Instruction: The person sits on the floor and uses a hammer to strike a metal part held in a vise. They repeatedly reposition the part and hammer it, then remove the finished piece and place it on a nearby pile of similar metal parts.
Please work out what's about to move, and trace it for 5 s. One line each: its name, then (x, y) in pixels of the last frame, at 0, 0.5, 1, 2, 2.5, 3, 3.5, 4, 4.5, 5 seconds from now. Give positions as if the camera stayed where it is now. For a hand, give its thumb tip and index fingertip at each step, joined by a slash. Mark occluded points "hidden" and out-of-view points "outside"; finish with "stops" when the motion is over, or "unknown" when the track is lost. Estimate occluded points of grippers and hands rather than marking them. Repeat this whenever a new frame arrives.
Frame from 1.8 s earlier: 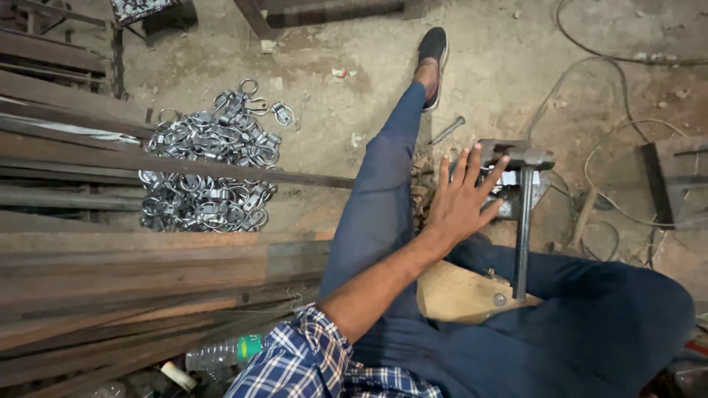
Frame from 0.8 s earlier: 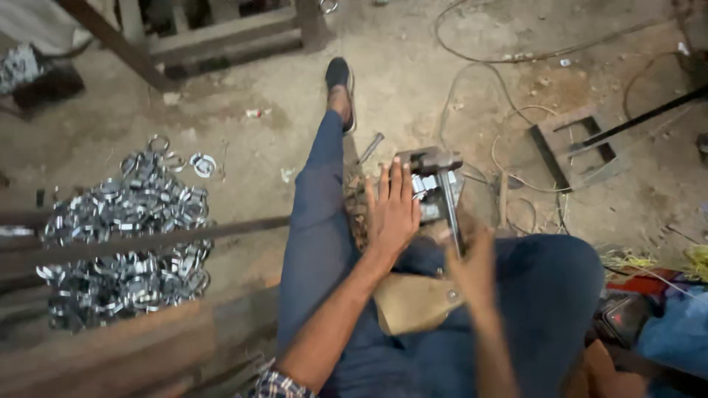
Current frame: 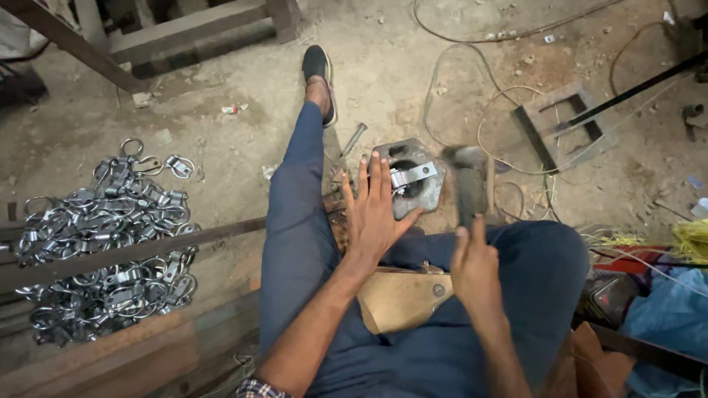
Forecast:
steel hammer: (470, 193) (524, 167) (512, 225) (441, 190) (437, 192) (438, 189) (435, 193) (437, 192) (432, 203) (461, 203)
shiny metal strap with ring: (408, 176) (410, 171) (404, 184) (402, 186) (400, 186) (399, 185) (397, 187) (397, 187) (395, 187) (416, 185)
left hand: (420, 208)/(380, 158) (420, 205)/(381, 155) (408, 210)/(376, 167) (392, 198)/(373, 170) (389, 197)/(372, 167) (388, 197)/(372, 168) (388, 197)/(373, 168) (388, 199)/(371, 169) (380, 201)/(369, 170) (403, 199)/(395, 166)
right hand: (464, 228)/(467, 226) (506, 218)/(489, 220) (514, 226)/(500, 230) (443, 227)/(440, 231) (438, 230)/(430, 231) (435, 230)/(440, 227) (430, 234)/(432, 225) (433, 232)/(441, 229) (431, 234)/(439, 215) (462, 246)/(476, 213)

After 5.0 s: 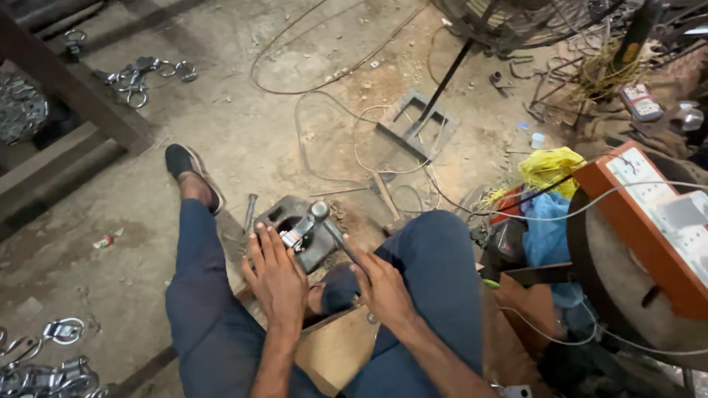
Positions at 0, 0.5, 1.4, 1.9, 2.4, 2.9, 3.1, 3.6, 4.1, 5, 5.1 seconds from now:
steel hammer: (334, 232) (339, 235) (314, 240) (315, 238) (319, 238) (315, 243) stops
shiny metal strap with ring: (295, 234) (293, 240) (280, 244) stops
left hand: (291, 252)/(268, 228) (289, 261)/(258, 236) (283, 263)/(253, 239) stops
right hand: (354, 267)/(349, 235) (354, 265)/(349, 250) (332, 273)/(323, 239) (332, 271)/(325, 236) (335, 270)/(329, 234) (332, 275)/(325, 237) stops

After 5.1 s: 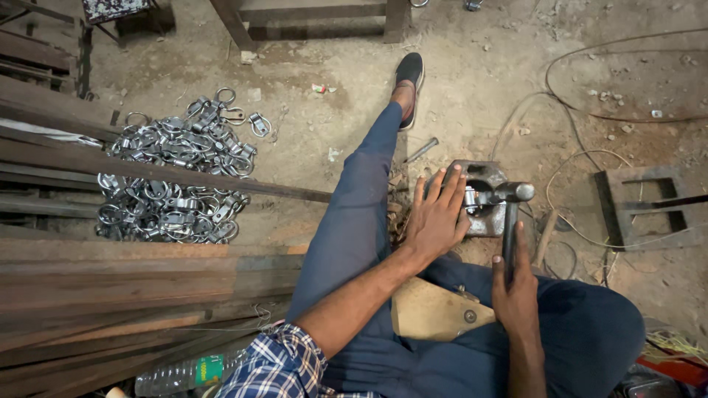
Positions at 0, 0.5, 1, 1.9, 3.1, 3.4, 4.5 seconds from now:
steel hammer: (510, 220) (511, 221) (530, 217) (546, 235) (577, 244) (556, 232) (514, 218)
shiny metal strap with ring: (475, 198) (476, 197) (478, 193) (484, 193) (474, 182) (491, 182) (477, 194)
left hand: (464, 214)/(461, 175) (464, 214)/(461, 175) (461, 205)/(460, 172) (469, 214)/(468, 170) (446, 182)/(438, 165) (473, 206)/(465, 163) (477, 229)/(458, 169)
right hand: (497, 256)/(524, 222) (499, 255)/(523, 223) (518, 251)/(540, 222) (526, 263)/(553, 239) (555, 263)/(585, 247) (542, 261)/(570, 237) (506, 247)/(524, 215)

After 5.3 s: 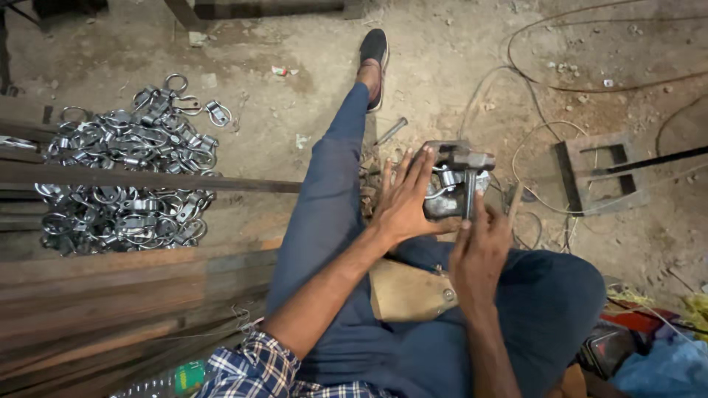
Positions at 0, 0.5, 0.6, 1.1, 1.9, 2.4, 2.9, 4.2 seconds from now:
left hand: (453, 230)/(427, 151) (430, 213)/(422, 154) (431, 215)/(422, 153) (431, 214)/(424, 153) (436, 225)/(423, 151) (433, 229)/(423, 153) (428, 225)/(423, 152) (445, 228)/(428, 159)
right hand: (460, 226)/(472, 196) (416, 228)/(424, 206) (416, 228)/(423, 212) (418, 229)/(425, 206) (429, 229)/(432, 225) (426, 232)/(425, 223) (422, 231)/(422, 210) (460, 225)/(468, 215)

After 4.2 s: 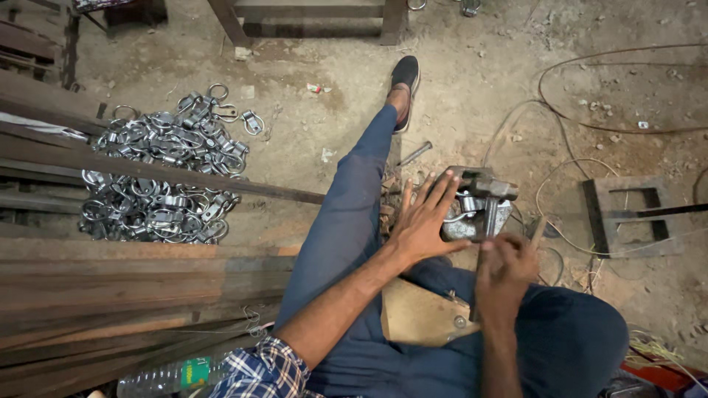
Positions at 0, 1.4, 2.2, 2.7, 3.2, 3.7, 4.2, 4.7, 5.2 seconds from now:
steel hammer: (490, 221) (488, 223) (491, 221) (567, 220) (497, 216) (493, 222) (497, 221) (524, 244) (507, 251)
left hand: (465, 247)/(453, 177) (465, 243)/(455, 180) (462, 242)/(455, 188) (457, 238)/(450, 179) (458, 236)/(448, 177) (459, 239)/(444, 177) (459, 241)/(446, 179) (455, 241)/(448, 178) (447, 241)/(447, 178)
right hand: (481, 245)/(491, 236) (472, 245)/(494, 225) (482, 244)/(503, 219) (539, 246)/(570, 220) (491, 244)/(505, 211) (490, 243)/(507, 218) (487, 251)/(506, 215) (516, 258)/(523, 244) (512, 254)/(512, 237)

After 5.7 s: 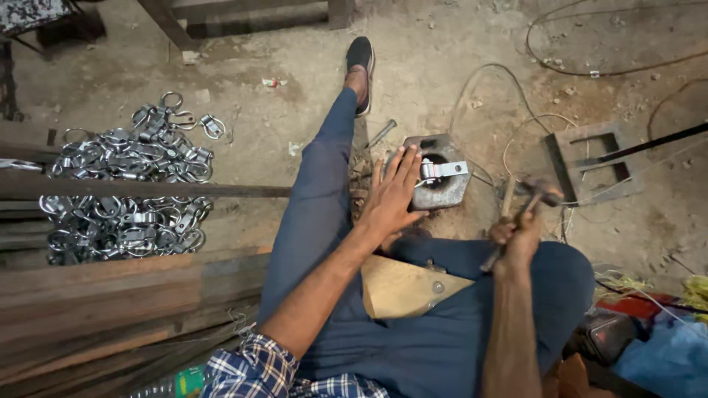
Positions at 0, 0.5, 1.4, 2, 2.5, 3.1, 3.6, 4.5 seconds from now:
steel hammer: (527, 214) (509, 207) (541, 209) (532, 189) (468, 181) (537, 190) (497, 188) (480, 188)
left hand: (422, 217)/(417, 155) (423, 214)/(421, 153) (424, 216)/(431, 154) (428, 215)/(424, 154) stops
right hand: (525, 212)/(517, 215) (521, 202)/(511, 204) (541, 205)/(529, 218) (515, 214)/(540, 188) (464, 211)/(476, 175) (504, 213)/(538, 186) (488, 214)/(506, 183) (478, 215)/(493, 182)

